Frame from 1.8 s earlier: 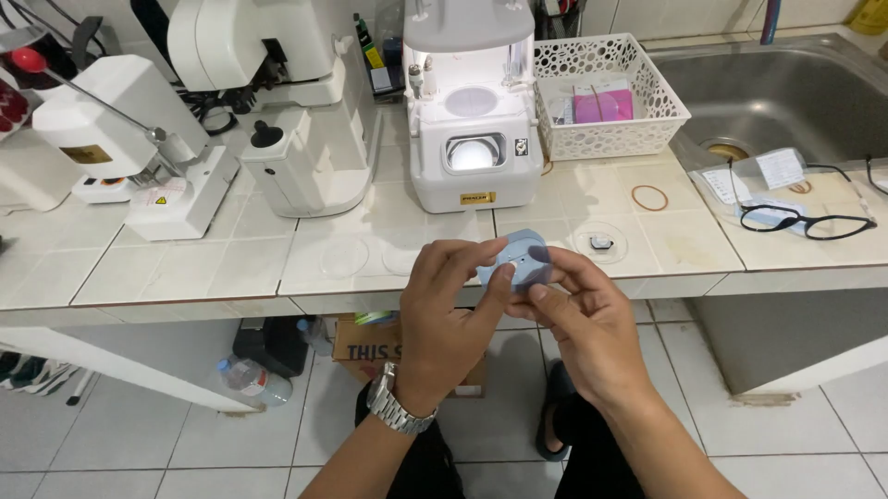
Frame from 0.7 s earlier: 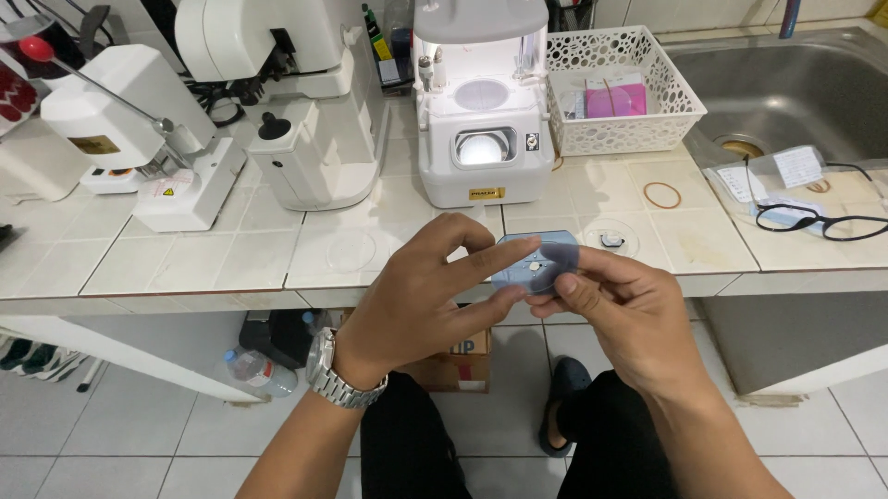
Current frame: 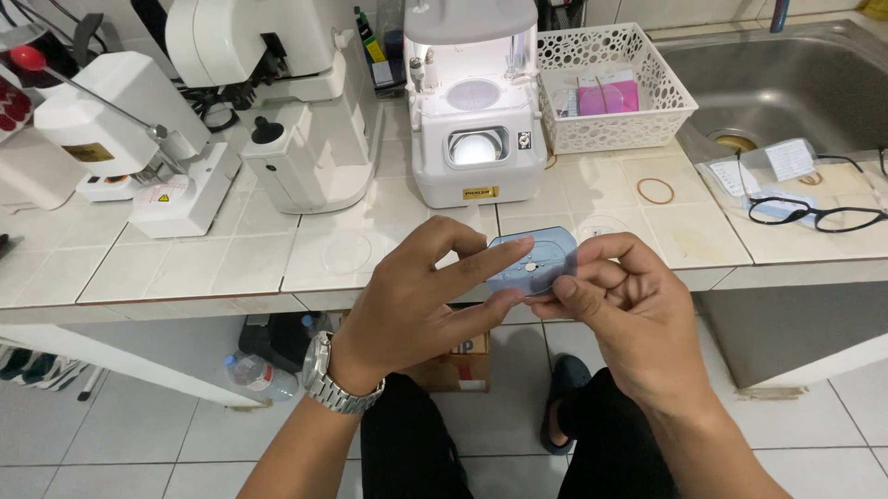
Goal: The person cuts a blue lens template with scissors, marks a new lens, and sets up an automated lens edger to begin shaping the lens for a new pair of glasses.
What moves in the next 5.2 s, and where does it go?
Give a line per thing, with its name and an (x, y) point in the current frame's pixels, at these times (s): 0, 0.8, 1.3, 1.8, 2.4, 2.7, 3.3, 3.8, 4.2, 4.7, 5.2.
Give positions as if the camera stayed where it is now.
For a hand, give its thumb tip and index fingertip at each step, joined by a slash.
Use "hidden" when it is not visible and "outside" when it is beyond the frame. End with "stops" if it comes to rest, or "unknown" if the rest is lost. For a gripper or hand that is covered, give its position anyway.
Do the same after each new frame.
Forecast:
right hand: (564, 285)/(574, 265) (564, 289)/(571, 271) (567, 288)/(576, 273) (567, 288)/(572, 275) (569, 291)/(575, 276) (567, 293)/(575, 278) (565, 292)/(573, 278) (568, 288)/(573, 279) (569, 288)/(580, 273) (569, 290)/(585, 284) (567, 291)/(581, 284)

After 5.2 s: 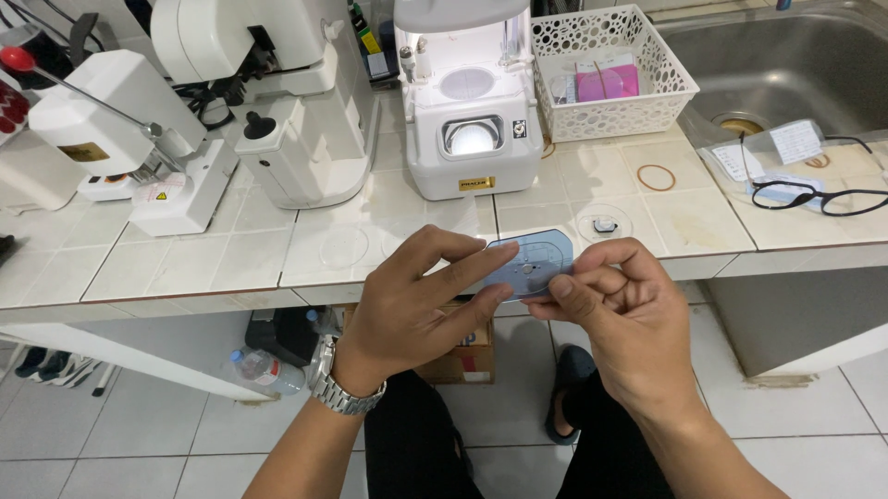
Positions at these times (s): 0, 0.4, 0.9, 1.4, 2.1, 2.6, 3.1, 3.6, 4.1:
blue lens template: (529, 263) (528, 264) (528, 265) (529, 263) (529, 264) (513, 253) stops
clear shaped eyeglass lens: (530, 265) (529, 265) (529, 267) (530, 264) (529, 265) (513, 254) stops
left hand: (504, 290)/(507, 253) (505, 290)/(505, 252) (505, 291)/(505, 255) (505, 289)/(505, 252) (504, 290)/(504, 251) (488, 278)/(490, 238) (480, 269)/(479, 228) (480, 272)/(480, 232) (481, 277)/(480, 236)
right hand: (561, 282)/(575, 274) (560, 281)/(575, 273) (560, 283)/(574, 273) (563, 281)/(576, 273) (564, 283)/(606, 289) (550, 270)/(597, 286) (547, 261)/(594, 270) (548, 263)/(590, 272) (549, 271)/(592, 276)

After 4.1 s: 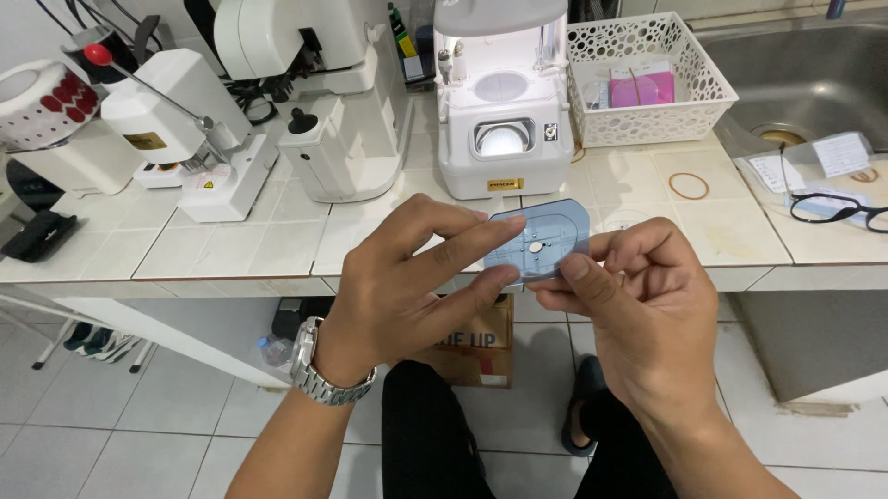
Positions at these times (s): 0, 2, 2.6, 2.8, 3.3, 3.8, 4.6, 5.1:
blue lens template: (537, 241) (456, 297) (573, 260) (579, 255) (546, 258) (558, 262) (609, 261) (610, 259)
clear shaped eyeglass lens: (537, 244) hidden (573, 263) (579, 258) (546, 262) (558, 265) (609, 264) (610, 260)
left hand: (509, 268)/(511, 227) (458, 299)/(435, 271) (543, 286)/(553, 248) (551, 284)/(560, 244) (521, 287)/(524, 246) (531, 295)/(538, 254) (586, 290)/(594, 233) (584, 272)/(587, 290)

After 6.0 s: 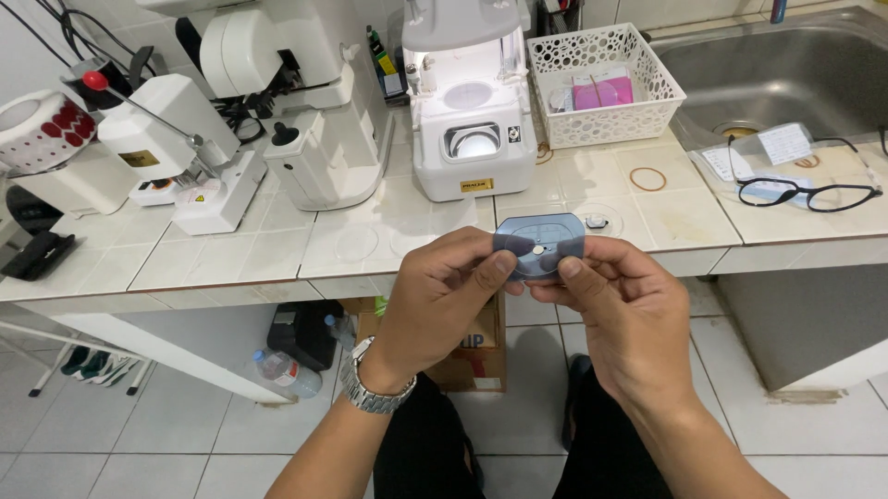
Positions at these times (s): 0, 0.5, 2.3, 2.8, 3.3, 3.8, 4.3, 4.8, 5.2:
blue lens template: (538, 247) (539, 252) hidden hidden (401, 222) (433, 233) (461, 229) (491, 205) (506, 220)
clear shaped eyeglass lens: (538, 248) (539, 253) hidden hidden (401, 223) (432, 234) (461, 229) (491, 206) (506, 221)
gray marker pen: hidden hidden hidden hidden outside (629, 116) (655, 116) (700, 121) (590, 134)
black marker cap: hidden hidden hidden hidden outside (607, 63) (599, 125) (591, 182) (591, 182)
left hand: (508, 257)/(524, 283) (525, 268)/(530, 258) unknown
right hand: (567, 266)/(563, 248) (564, 267)/(560, 254) outside outside outside (620, 137)/(603, 136) (643, 131)/(636, 135) (648, 126)/(657, 122) (547, 164)/(533, 160)

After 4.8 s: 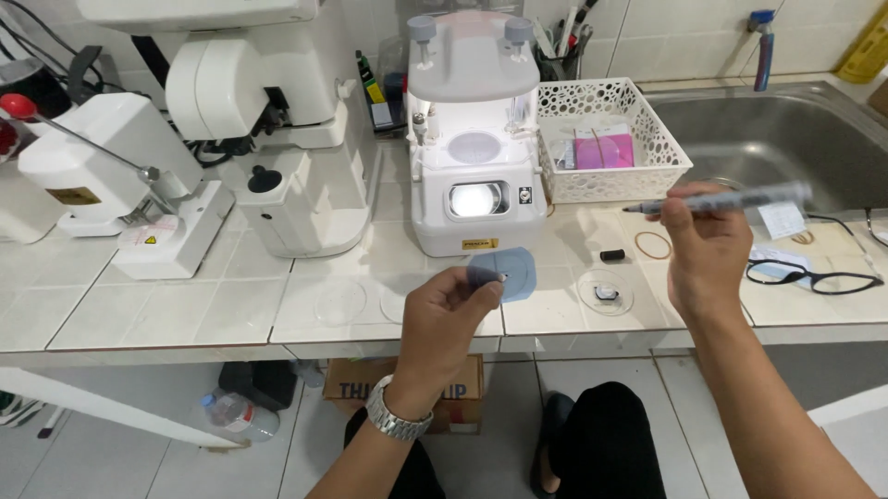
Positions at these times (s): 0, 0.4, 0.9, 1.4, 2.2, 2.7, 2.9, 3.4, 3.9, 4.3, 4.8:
blue lens template: (501, 274) (525, 302) (523, 313) (519, 311) (496, 285) (501, 284) (502, 283) (502, 286) (523, 338) (521, 349) (524, 348)
clear shaped eyeglass lens: (501, 276) (525, 303) (522, 313) (519, 311) (496, 285) (501, 284) (502, 283) (502, 287) hidden hidden hidden
gray marker pen: (721, 201) (641, 232) (595, 268) (611, 264) (603, 369) (552, 396) (543, 393) (609, 359) (617, 335) (584, 362) (610, 346)
left hand: (498, 286)/(501, 282) (517, 313)/(516, 308) (517, 324)/(513, 325) (513, 321)/(511, 321) (491, 298)/(492, 295) (499, 292)/(497, 299) (500, 292)/(496, 300) (501, 298)/(498, 300) (523, 351)/(515, 342) (524, 362)/(511, 355) (523, 360)/(513, 352)
right hand: (667, 200)/(674, 195) (591, 262)/(566, 247) (545, 298)/(531, 287) (560, 292)/(547, 275) (546, 352)/(547, 322) (504, 374)/(508, 344) (499, 363)/(501, 339) (555, 338)/(557, 313) (565, 351)/(549, 334) (535, 378)/(526, 355) (554, 357)/(545, 337)

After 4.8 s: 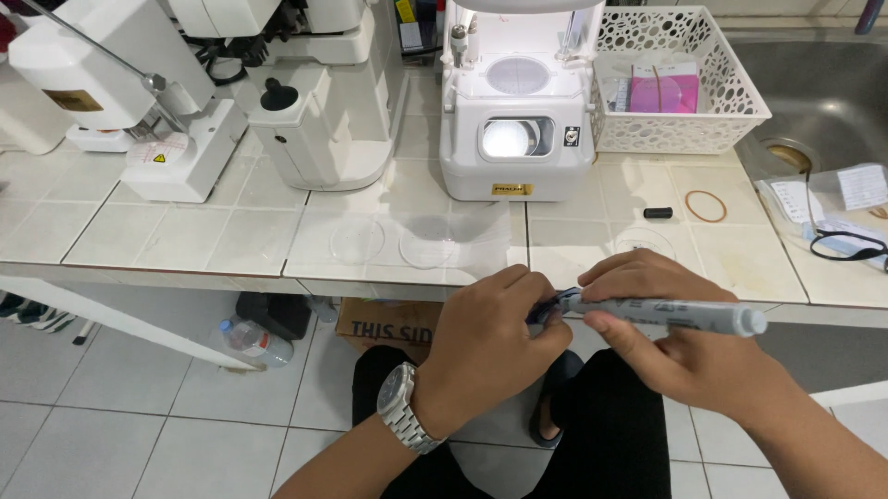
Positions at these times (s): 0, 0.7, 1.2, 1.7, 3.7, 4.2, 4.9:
blue lens template: (552, 306) (586, 245) (576, 245) (576, 245) (576, 245) (578, 249) (578, 260)
clear shaped eyeglass lens: hidden (585, 245) (575, 246) (575, 246) (575, 246) (579, 250) (658, 199)
gray marker pen: (659, 313) (712, 212) (708, 220) (744, 254) hidden hidden hidden
black marker cap: (658, 212) (658, 212) (665, 221) (596, 260) hidden hidden hidden
left hand: (551, 319)/(541, 309) (579, 255)/(573, 253) (590, 243)/(554, 215) (588, 254)/(591, 251) (559, 229)/(563, 192) (548, 233)/(562, 205) (599, 264)/(570, 236)
right hand: (591, 319)/(583, 297) (683, 215)/(679, 193) (663, 240)/(665, 207) (757, 235)/(666, 228) unknown

